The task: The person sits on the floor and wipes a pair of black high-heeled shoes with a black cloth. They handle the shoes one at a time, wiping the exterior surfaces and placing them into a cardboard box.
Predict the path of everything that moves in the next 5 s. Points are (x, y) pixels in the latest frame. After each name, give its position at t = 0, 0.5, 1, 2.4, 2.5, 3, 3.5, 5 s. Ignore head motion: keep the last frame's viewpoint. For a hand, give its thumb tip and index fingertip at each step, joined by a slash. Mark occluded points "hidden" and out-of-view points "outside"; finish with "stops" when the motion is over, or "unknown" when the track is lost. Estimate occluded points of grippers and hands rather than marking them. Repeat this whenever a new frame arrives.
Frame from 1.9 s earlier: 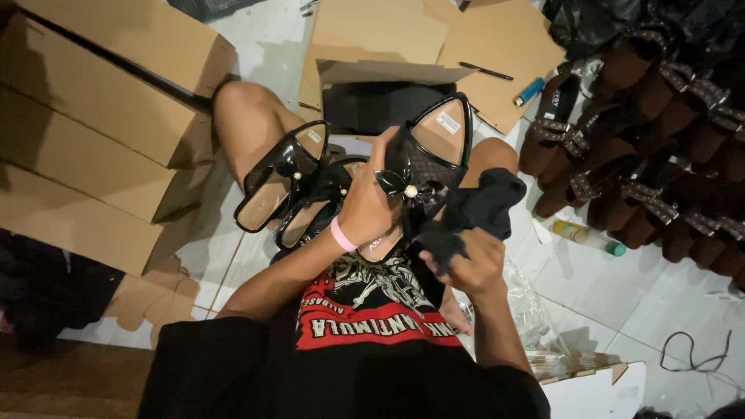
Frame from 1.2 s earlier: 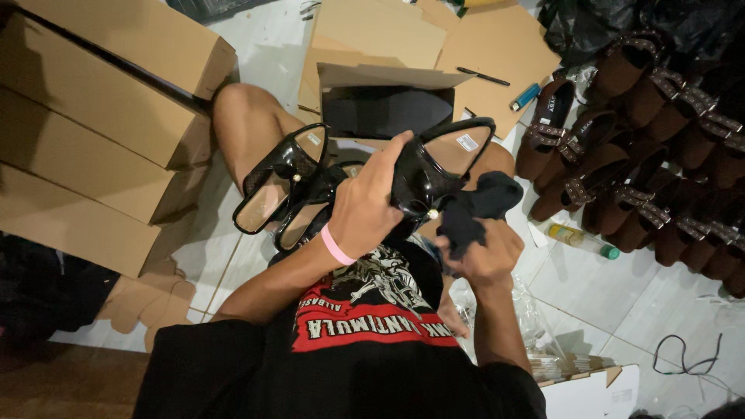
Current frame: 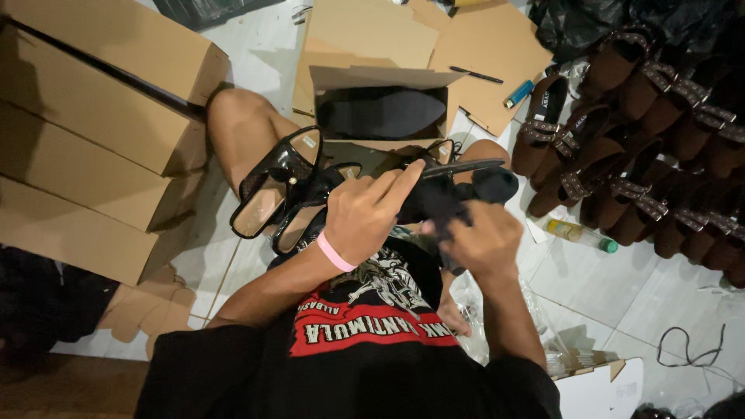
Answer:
black glossy shoe with pearl bow: (433, 190) (427, 193) (422, 189) (404, 227) (404, 229) (403, 235) (400, 233) (384, 139)
black wiping cloth: (463, 204) (470, 191) (474, 203) (492, 206) (488, 212) (488, 216) (494, 220) (473, 209)
left hand: (392, 200)/(418, 156) (396, 199)/(423, 163) (390, 199)/(416, 159) (388, 225)/(412, 185) (385, 230)/(410, 190) (375, 234)/(409, 197) (382, 235)/(408, 199) (379, 186)/(354, 119)
right hand: (429, 223)/(453, 225) (438, 206)/(465, 220) (425, 237)/(453, 243) (477, 229)/(504, 228) (491, 234)/(500, 230) (499, 229)/(508, 235) (492, 230)/(508, 240) (414, 220)/(419, 206)

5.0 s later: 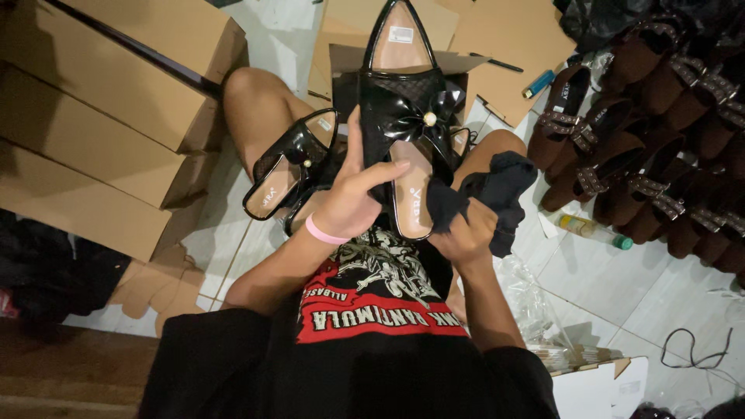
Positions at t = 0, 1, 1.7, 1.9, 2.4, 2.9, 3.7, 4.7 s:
black glossy shoe with pearl bow: (403, 122) (442, 120) (379, 122) (388, 131) (368, 206) (310, 222) stops
black wiping cloth: (491, 198) (499, 197) (477, 199) (475, 203) (483, 198) (478, 193) (502, 165) (539, 233)
black glossy shoe with pearl bow: hidden hidden hidden hidden hidden outside outside (388, 224)
left hand: (398, 169)/(374, 99) (452, 224)/(401, 102) (381, 143)/(396, 153) (386, 155)/(395, 154) (342, 222)/(359, 172) outside outside (344, 240)/(406, 195)
right hand: (430, 207)/(436, 192) (423, 198)/(437, 181) (406, 225)/(425, 234) (400, 222)/(419, 232) (480, 200)/(491, 203) (528, 154)/(531, 157) (541, 132)/(549, 133) (623, 229)/(644, 253)

